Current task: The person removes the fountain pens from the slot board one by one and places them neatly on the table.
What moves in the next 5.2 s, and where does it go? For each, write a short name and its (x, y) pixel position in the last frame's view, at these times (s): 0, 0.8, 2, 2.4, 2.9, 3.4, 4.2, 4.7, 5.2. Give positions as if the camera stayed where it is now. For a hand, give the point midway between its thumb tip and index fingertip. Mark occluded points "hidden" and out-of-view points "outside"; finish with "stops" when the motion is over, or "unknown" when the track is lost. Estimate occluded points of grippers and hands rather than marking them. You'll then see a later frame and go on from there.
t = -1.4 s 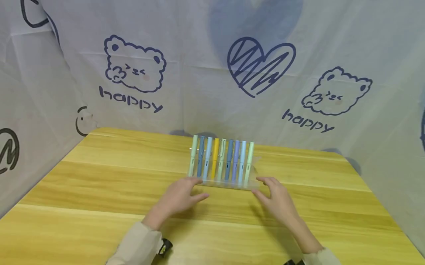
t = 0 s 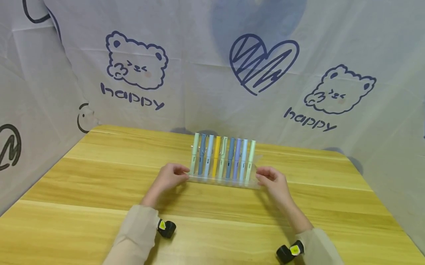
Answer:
pale green fountain pen: (250, 160) (250, 160) (253, 160) (256, 156) (264, 155) (269, 160) (262, 170) (260, 174) (260, 176)
right hand: (253, 170) (249, 163) (248, 158) (250, 154) (259, 152) (264, 155) (259, 161) (257, 166) (255, 167)

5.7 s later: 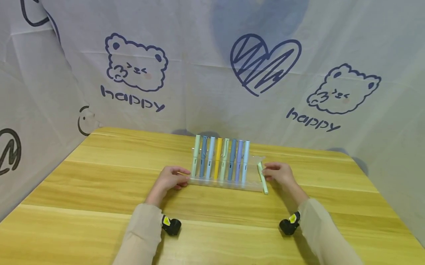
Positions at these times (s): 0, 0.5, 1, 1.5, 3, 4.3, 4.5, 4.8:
light blue fountain pen: (245, 162) (245, 162) (245, 162) (245, 162) (247, 161) (254, 156) (257, 157) (260, 158)
right hand: (260, 167) (262, 166) (256, 165) (249, 164) (242, 162) (249, 156) (250, 156) (254, 156)

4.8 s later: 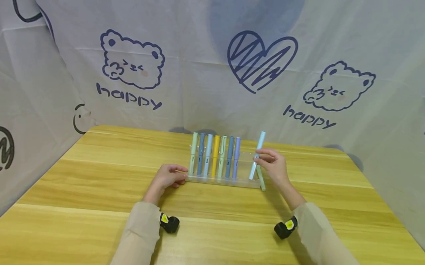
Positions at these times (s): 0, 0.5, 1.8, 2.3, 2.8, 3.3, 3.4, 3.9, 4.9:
light blue fountain pen: (257, 155) (267, 159) (266, 171) stops
right hand: (252, 154) (261, 156) (261, 166) (259, 167) (261, 165) (264, 160) (264, 160) (260, 158) (245, 156)

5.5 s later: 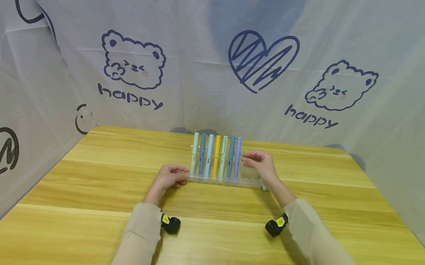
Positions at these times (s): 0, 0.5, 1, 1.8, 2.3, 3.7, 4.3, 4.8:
purple fountain pen: (238, 158) (238, 158) (238, 157) (239, 157) (242, 155) (259, 153) (272, 156) (278, 159)
right hand: (240, 156) (237, 157) (233, 159) (234, 159) (236, 156) (254, 151) (267, 153) (272, 155)

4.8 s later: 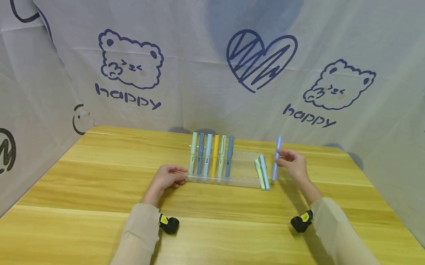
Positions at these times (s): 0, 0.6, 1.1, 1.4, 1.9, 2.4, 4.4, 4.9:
purple fountain pen: (277, 158) (272, 168) (270, 172) stops
right hand: (271, 154) (267, 161) (265, 165) (264, 166) (265, 165) (266, 161) (240, 155) (236, 154)

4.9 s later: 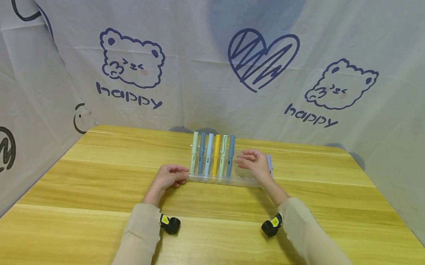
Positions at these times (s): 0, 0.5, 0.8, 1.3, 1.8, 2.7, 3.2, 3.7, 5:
dark blue fountain pen: (230, 155) (230, 155) (230, 155) (230, 155) (230, 156) (232, 155) (234, 154) (236, 154) (259, 156)
right hand: (237, 154) (234, 154) (232, 154) (230, 155) (228, 154) (231, 152) (233, 150) (235, 150) (257, 149)

